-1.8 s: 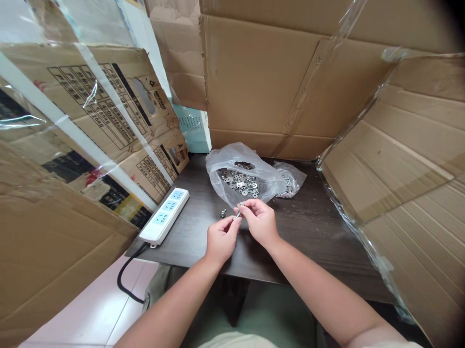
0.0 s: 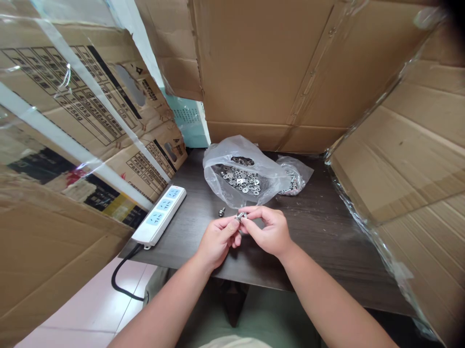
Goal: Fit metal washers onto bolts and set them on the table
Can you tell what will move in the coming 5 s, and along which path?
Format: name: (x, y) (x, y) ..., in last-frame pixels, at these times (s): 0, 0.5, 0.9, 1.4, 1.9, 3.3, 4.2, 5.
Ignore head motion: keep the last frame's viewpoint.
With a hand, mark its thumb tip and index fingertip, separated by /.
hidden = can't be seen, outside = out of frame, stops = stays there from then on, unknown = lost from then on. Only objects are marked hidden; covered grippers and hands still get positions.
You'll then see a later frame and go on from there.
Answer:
steel bolt: (239, 217) (242, 221) (244, 225) (245, 227) (245, 223) (250, 221) (265, 215) (265, 214)
flat metal washer: (238, 217) (241, 222) (242, 225) (244, 227) (244, 224) (249, 221) (266, 216) (266, 214)
small hex nut: (244, 216) (248, 216) (248, 223) (249, 225) (249, 221) (253, 220) (269, 217) (270, 217)
left hand: (240, 221)/(245, 231) (243, 224)/(247, 234) (244, 227)/(247, 236) (247, 229)/(249, 238) (246, 226)/(247, 237) (255, 223)/(256, 229) (266, 217)/(270, 215) (264, 216)/(268, 214)
right hand: (245, 220)/(248, 222) (246, 221)/(243, 213) (248, 227)/(243, 222) (247, 228)/(250, 229) (253, 227)/(244, 214) (255, 220)/(252, 222) (269, 212)/(268, 225) (271, 222)/(268, 215)

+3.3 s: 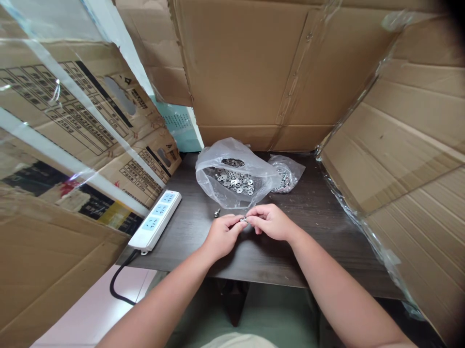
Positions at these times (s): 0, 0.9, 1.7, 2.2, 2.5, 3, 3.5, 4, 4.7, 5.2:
steel bolt: (243, 220) (258, 214) stops
flat metal washer: (242, 220) (259, 214) stops
small hex nut: (246, 219) (262, 215) stops
left hand: (247, 222)/(250, 227) (259, 215)/(263, 213) stops
right hand: (247, 219)/(246, 221) (262, 211)/(262, 223) (264, 220)/(261, 213) (262, 216)/(259, 218) (267, 212)/(264, 223) (263, 223)/(259, 214) (263, 221)/(258, 216) stops

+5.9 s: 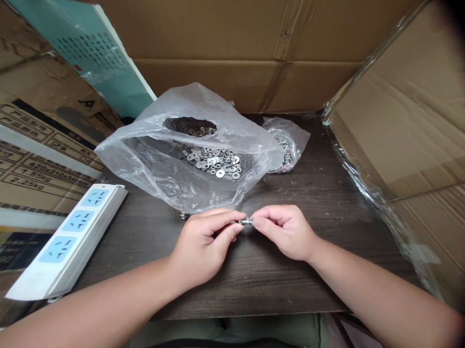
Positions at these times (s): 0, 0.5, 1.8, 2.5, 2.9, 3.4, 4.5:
right hand: (253, 223)/(250, 229) (256, 234)/(248, 218) (257, 233)/(250, 217) (254, 231)/(248, 223) (254, 226)/(251, 230) (257, 227)/(248, 213) (253, 226)/(249, 231)

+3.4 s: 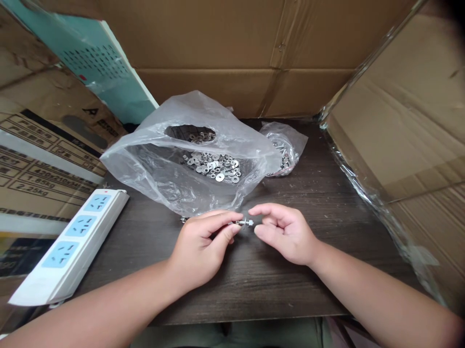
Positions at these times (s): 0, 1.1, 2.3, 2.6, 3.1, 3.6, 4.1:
steel bolt: (244, 222) (244, 225) (244, 226) (244, 226) (243, 220) (242, 213) (244, 212)
flat metal washer: (246, 222) (246, 225) (247, 226) (248, 226) (246, 220) (245, 213) (248, 212)
small hex nut: (251, 222) (251, 225) (250, 226) (252, 226) (249, 220) (249, 212) (251, 212)
left hand: (239, 226)/(245, 220) (240, 228)/(246, 223) (241, 229)/(247, 225) (240, 230)/(247, 224) (239, 223)/(244, 217) (240, 218)/(243, 211) (241, 217)/(244, 211)
right hand: (256, 230)/(248, 216) (252, 229)/(249, 234) (251, 231)/(247, 230) (253, 226)/(255, 239) (253, 233)/(247, 216) (250, 221)/(244, 212) (253, 210)/(258, 225)

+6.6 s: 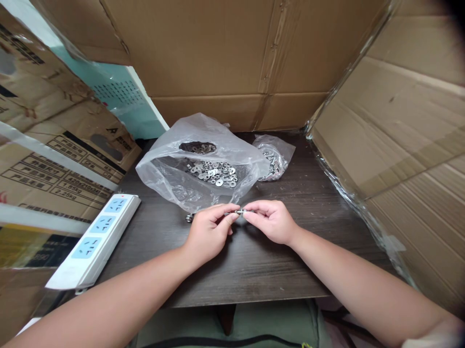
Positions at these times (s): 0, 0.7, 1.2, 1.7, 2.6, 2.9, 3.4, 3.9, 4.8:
right hand: (245, 216)/(241, 214) (246, 220)/(243, 212) (243, 217)/(241, 217) (245, 210)/(255, 223) (243, 216)/(242, 221) (245, 214)/(248, 225) (246, 220)/(244, 211) stops

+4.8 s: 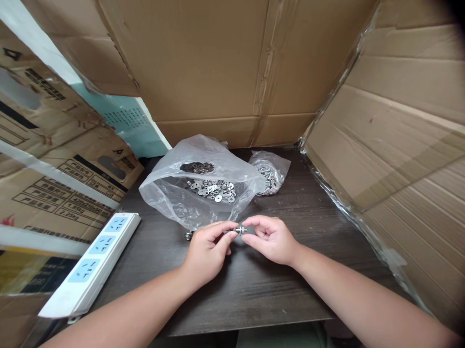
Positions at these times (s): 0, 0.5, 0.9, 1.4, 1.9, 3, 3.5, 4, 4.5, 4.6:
right hand: (245, 239)/(243, 229) (244, 236)/(241, 232) (246, 231)/(246, 237) (244, 238)/(242, 231) (244, 234)/(244, 239) (243, 236)/(241, 237) (244, 240)/(243, 227) (243, 238)/(242, 233) stops

